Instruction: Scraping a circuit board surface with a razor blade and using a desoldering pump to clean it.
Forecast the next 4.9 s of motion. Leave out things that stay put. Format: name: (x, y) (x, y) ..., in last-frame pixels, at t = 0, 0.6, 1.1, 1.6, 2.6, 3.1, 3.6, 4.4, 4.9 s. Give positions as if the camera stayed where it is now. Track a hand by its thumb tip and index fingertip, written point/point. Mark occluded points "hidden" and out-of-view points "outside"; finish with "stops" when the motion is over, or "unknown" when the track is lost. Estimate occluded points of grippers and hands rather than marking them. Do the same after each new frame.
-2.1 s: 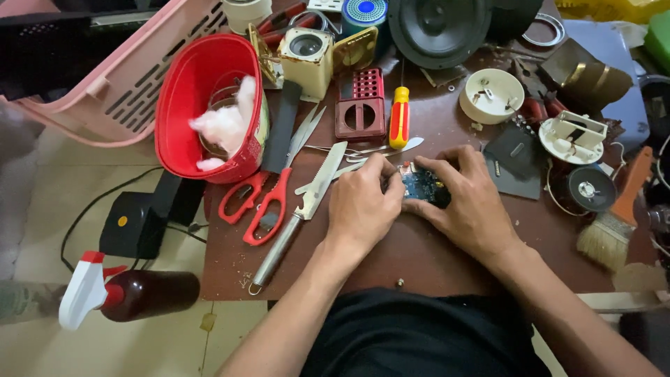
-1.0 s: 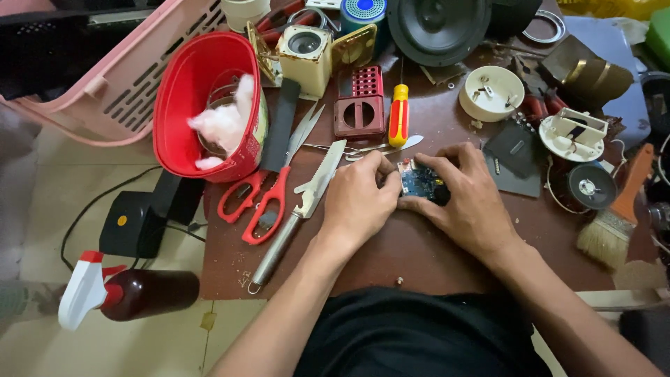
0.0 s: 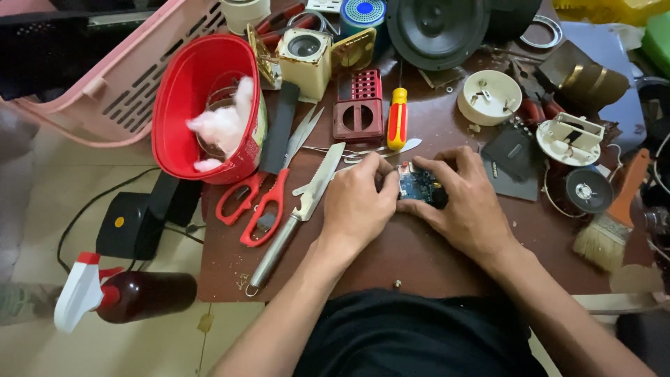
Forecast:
left hand: (396, 176)/(391, 177) (395, 186)/(393, 186) (395, 182)/(391, 181) (396, 181)/(392, 181) (392, 177)/(392, 180) (394, 179)/(393, 179) (396, 176)/(393, 176) (400, 179)/(401, 179) (396, 168)/(393, 164)

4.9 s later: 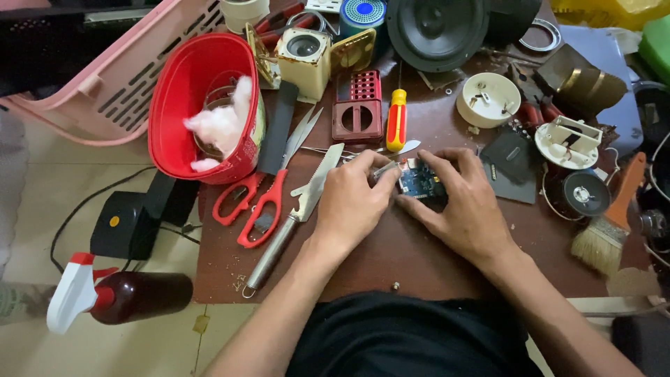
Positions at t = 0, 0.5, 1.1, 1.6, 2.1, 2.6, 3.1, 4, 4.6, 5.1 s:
small blue circuit board: (420, 180) (425, 173) (430, 171) (430, 171) (427, 171) stops
double-edge razor blade: (384, 171) (387, 205) stops
thin curved metal pry blade: (397, 152) (397, 152) (397, 158) (395, 159) (392, 183) (387, 192) (386, 193) (394, 191) stops
left hand: (395, 170)/(392, 165) (390, 182)/(386, 188) (375, 174)/(371, 163) (383, 175)/(375, 159) (396, 194)/(387, 191) (397, 194)/(398, 187) (388, 193)/(401, 183) (388, 194)/(397, 184) (388, 191)/(400, 184) (392, 194)/(399, 172)
right hand: (402, 200)/(421, 152) (417, 192)/(432, 148) (425, 193)/(437, 148) (424, 192)/(438, 147) (418, 192)/(429, 151) (417, 193)/(429, 150) (413, 193)/(429, 154) (416, 195)/(435, 178) (418, 195)/(437, 178) (415, 195)/(435, 165)

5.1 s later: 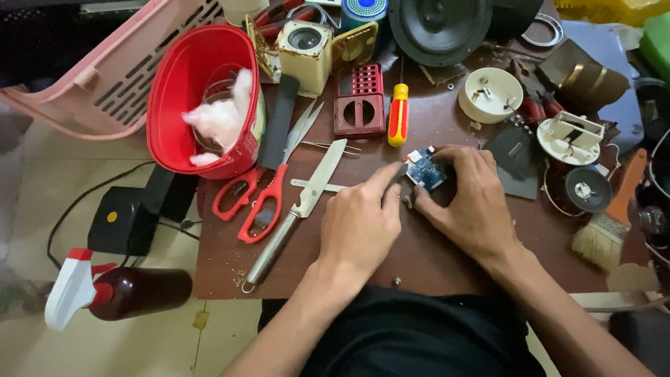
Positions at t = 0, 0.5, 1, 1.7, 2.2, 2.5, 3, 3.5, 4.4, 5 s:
steel-handled serrated knife: (297, 212) (297, 212) (297, 212) (297, 212) (297, 212) (295, 210) (331, 223) (334, 216) stops
thin curved metal pry blade: (396, 180) hidden hidden (362, 155) (369, 160) stops
left hand: (395, 189)/(401, 166) (394, 197)/(407, 179) (393, 200)/(409, 185) (363, 171)/(364, 150) (350, 166)/(339, 148) (331, 166)/(326, 155) (402, 182)/(387, 189) (403, 182)/(391, 184) (388, 186)/(395, 184) (391, 186)/(398, 183)
right hand: (417, 190)/(436, 160) (419, 192)/(434, 156) (425, 195)/(424, 161) (430, 189)/(433, 146) (413, 187)/(439, 149) (424, 182)/(443, 145) (427, 188)/(441, 138) (426, 188)/(438, 139) (423, 188)/(439, 141) (420, 188)/(440, 144)

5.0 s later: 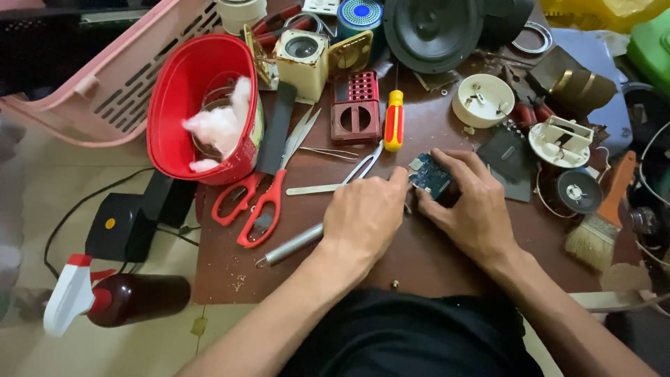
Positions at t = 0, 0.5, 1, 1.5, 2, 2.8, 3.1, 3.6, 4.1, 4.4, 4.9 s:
steel-handled serrated knife: (335, 223) (333, 223) (334, 223) (333, 224) (332, 222) (332, 222) (328, 216) (328, 215) (317, 216) (338, 198) (332, 180)
left hand: (388, 190)/(394, 186) (388, 186)/(390, 186) (387, 187)/(392, 186) (387, 189)/(392, 187) (380, 187)/(388, 187) (397, 186)/(392, 188) (390, 181)/(390, 187) (399, 186)/(390, 188) (397, 194)/(387, 196) (383, 197)/(366, 176) (403, 191)/(405, 205)
right hand: (416, 192)/(434, 149) (417, 193)/(434, 148) (418, 192)/(433, 150) (415, 193)/(432, 151) (417, 192)/(433, 151) (418, 192)/(433, 151) (417, 192)/(433, 151) (416, 194)/(432, 152) (410, 204)/(403, 184) (415, 196)/(403, 207) (424, 188)/(420, 200)

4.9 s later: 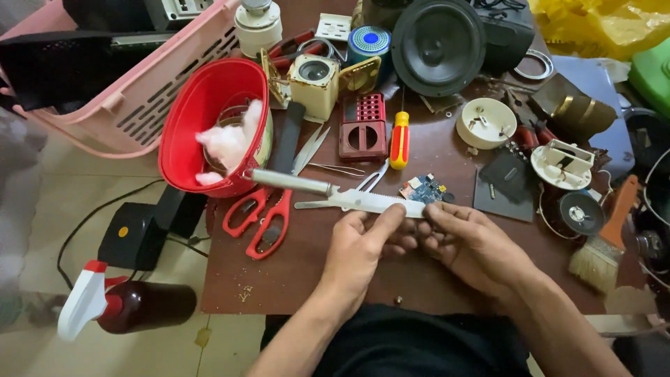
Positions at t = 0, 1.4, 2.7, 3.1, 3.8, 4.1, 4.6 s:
steel-handled serrated knife: (339, 195) (353, 192) (363, 199) stops
left hand: (407, 208)/(409, 220) (405, 189)/(405, 179) (405, 189)/(410, 186) stops
right hand: (427, 205)/(423, 217) (422, 207)/(446, 166) stops

